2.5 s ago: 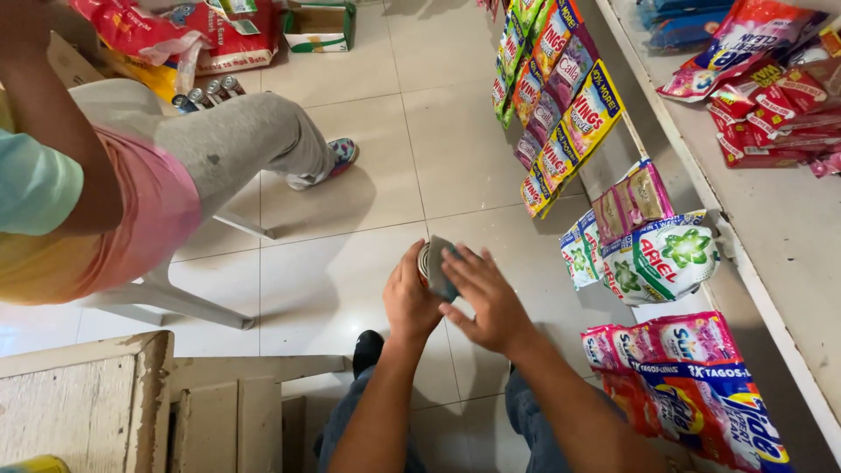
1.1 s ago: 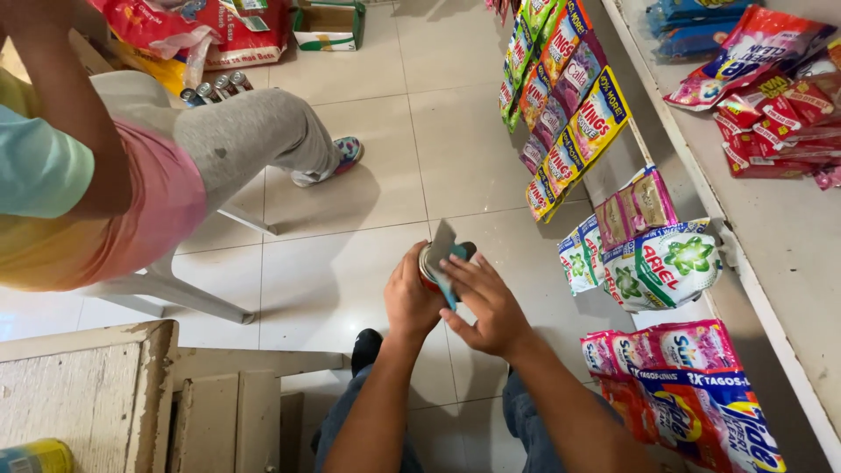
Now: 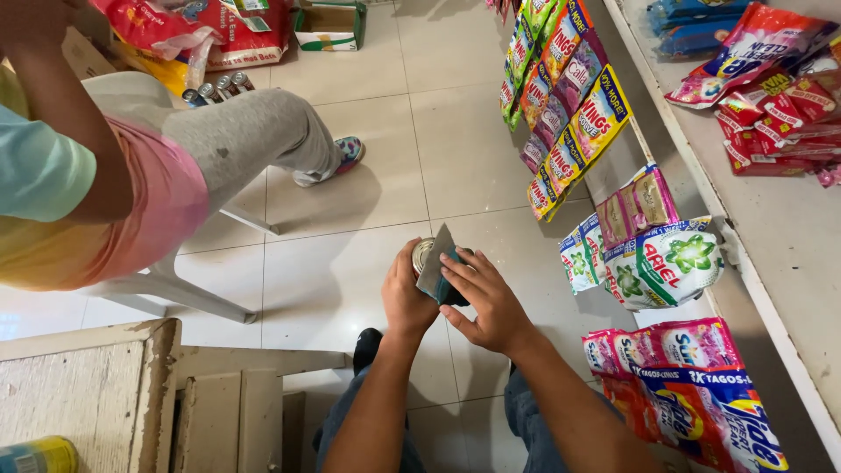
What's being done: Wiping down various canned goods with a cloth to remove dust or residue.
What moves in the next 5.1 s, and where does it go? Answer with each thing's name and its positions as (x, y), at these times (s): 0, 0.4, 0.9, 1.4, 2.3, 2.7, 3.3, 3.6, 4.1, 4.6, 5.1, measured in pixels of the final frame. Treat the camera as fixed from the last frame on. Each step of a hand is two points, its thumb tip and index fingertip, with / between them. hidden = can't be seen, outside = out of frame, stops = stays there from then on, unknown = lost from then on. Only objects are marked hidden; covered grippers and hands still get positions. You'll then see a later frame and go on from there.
left hand: (446, 272)/(420, 239) (446, 272)/(421, 240) (459, 280)/(429, 242) (461, 284)/(431, 244) (454, 285)/(421, 248) (461, 292)/(433, 256) (460, 287)/(432, 247) (463, 290)/(446, 254) (468, 295)/(450, 258) stops

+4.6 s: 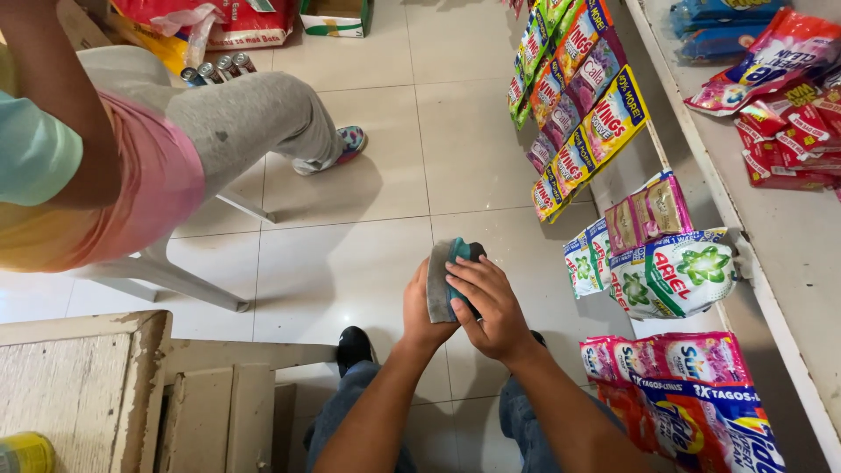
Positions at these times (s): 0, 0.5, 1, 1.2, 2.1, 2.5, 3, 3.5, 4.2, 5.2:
red and yellow can: hidden hidden hidden hidden hidden hidden hidden hidden (480, 307) (446, 274)
grey, teal and blue cloth: (448, 275) (450, 275) (449, 273) (448, 273) (448, 272) (440, 275) (458, 300) (474, 301) (495, 246) (460, 250)
left hand: (473, 290)/(458, 255) (474, 289)/(458, 256) (475, 293)/(461, 257) (471, 290)/(462, 261) (473, 285)/(457, 251) (430, 285)/(443, 272) (470, 300)/(466, 286) (488, 328)/(482, 291) (487, 282)/(491, 224) (468, 263)/(453, 231)
right hand: (456, 300)/(449, 278) (456, 300)/(449, 277) (452, 302)/(451, 267) (448, 307)/(447, 272) (452, 300)/(457, 263) (432, 314)/(439, 282) (451, 312)/(457, 290) (475, 337)/(483, 299) (502, 272)/(500, 238) (462, 259)/(468, 249)

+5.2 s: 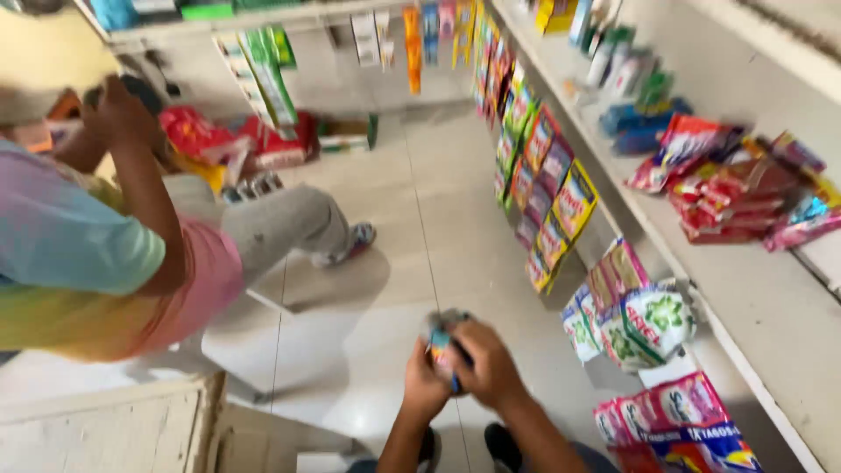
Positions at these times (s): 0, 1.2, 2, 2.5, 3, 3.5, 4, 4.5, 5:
red and yellow can: (440, 357) (421, 339) hidden hidden hidden (423, 333) (420, 329) hidden hidden
left hand: (459, 346)/(444, 315) (444, 351)/(417, 320) (450, 352)/(421, 318) (456, 352)/(440, 323) (451, 357)/(432, 319) (436, 347)/(419, 314) (437, 344)/(417, 313) (451, 350)/(430, 317) (446, 350)/(428, 312)
right hand: (452, 342)/(457, 333) (454, 366)/(448, 341) (456, 367)/(450, 337) (449, 377)/(445, 348) (446, 364)/(443, 340) (448, 362)/(452, 332) (444, 376)/(442, 347) (443, 372)/(440, 340) (452, 360)/(449, 336)

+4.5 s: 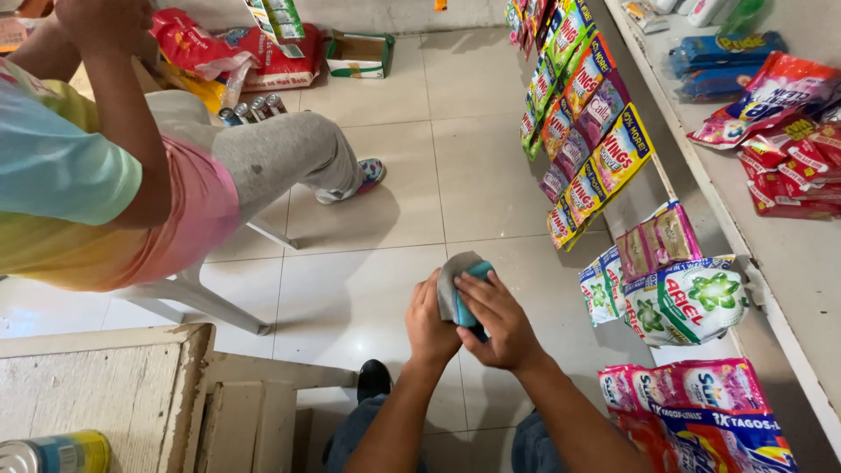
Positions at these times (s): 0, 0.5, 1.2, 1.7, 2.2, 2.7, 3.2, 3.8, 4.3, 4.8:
red and yellow can: hidden hidden hidden hidden (430, 293) (450, 310) (453, 300) (450, 291) (440, 287) (434, 285)
left hand: (468, 304)/(448, 269) (463, 304)/(446, 263) (468, 300)/(449, 266) (467, 301)/(451, 269) (432, 294)/(430, 262) (444, 296)/(454, 273) (446, 286)/(455, 265) (445, 283)/(455, 266) (433, 280)/(449, 266) (429, 279)/(445, 265)
right hand: (460, 326)/(458, 293) (470, 314)/(468, 289) (470, 316)/(466, 293) (469, 310)/(469, 277) (466, 321)/(462, 289) (471, 314)/(479, 268) (467, 311)/(481, 264) (460, 318)/(472, 279) (454, 325)/(456, 282) (450, 334)/(454, 289)

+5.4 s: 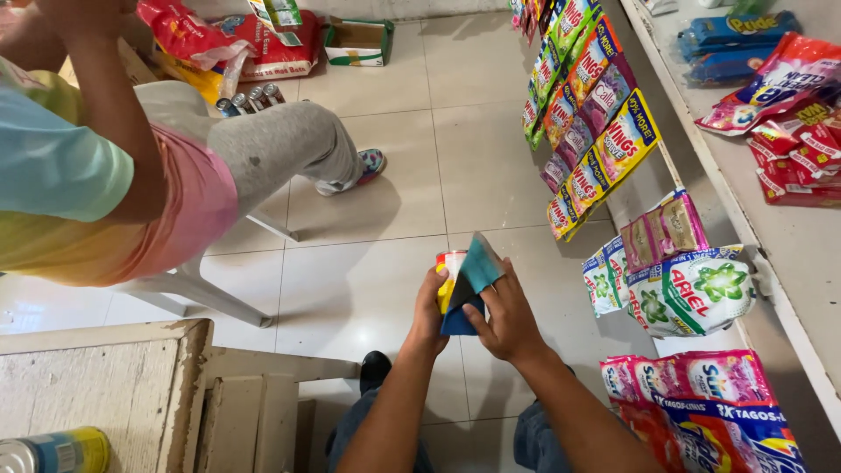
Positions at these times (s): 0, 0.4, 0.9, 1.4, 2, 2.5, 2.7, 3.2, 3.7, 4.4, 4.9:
red and yellow can: (447, 276) (456, 277) (451, 292) (452, 284) (443, 270) (436, 258) (441, 276) (440, 274) (443, 271) (439, 273) (434, 269)
grey, teal and blue cloth: (473, 280) (471, 284) (466, 287) (464, 285) (451, 280) (449, 281) (459, 277) (458, 278) (460, 280) (451, 286) (449, 283)
left hand: (439, 270)/(457, 260) (469, 280)/(472, 267) (449, 283)/(466, 265) (453, 274)/(469, 265) (421, 267)/(462, 263) (416, 263)/(457, 260) (422, 265)/(458, 258) stops
right hand: (463, 307)/(470, 278) (464, 308)/(470, 278) (463, 308)/(465, 276) (452, 316)/(463, 269) (449, 325)/(445, 282) (443, 328)/(440, 292) (454, 310)/(469, 256) (450, 313)/(467, 261) (452, 309)/(466, 260) (446, 320)/(462, 270) (443, 323)/(450, 276)

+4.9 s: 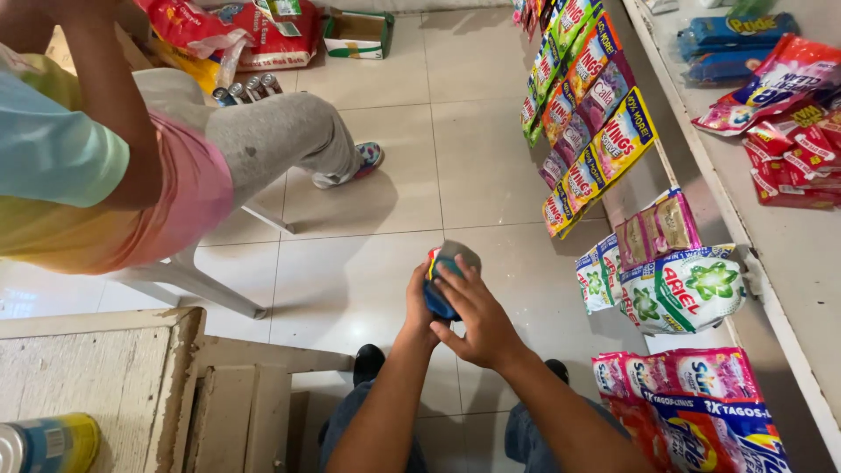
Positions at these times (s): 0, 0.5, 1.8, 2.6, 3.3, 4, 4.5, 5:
red and yellow can: (432, 264) (438, 265) (445, 285) (422, 258) (435, 257) (431, 263) (432, 267) (432, 270)
grey, teal and blue cloth: (447, 279) (452, 276) (464, 270) (442, 270) (454, 271) (450, 273) stops
left hand: (424, 261)/(456, 254) (424, 262)/(453, 249) (437, 274)/(453, 254) (413, 263)/(451, 252) (426, 264)/(456, 258) (429, 264)/(461, 258) (435, 265)/(464, 261) (427, 262)/(461, 256)
right hand: (441, 319)/(448, 272) (438, 329)/(438, 280) (458, 305)/(459, 267) (444, 321)/(441, 291) (456, 317)/(454, 282) (455, 306)/(463, 262) (454, 307)/(460, 267) (453, 311)/(455, 274)

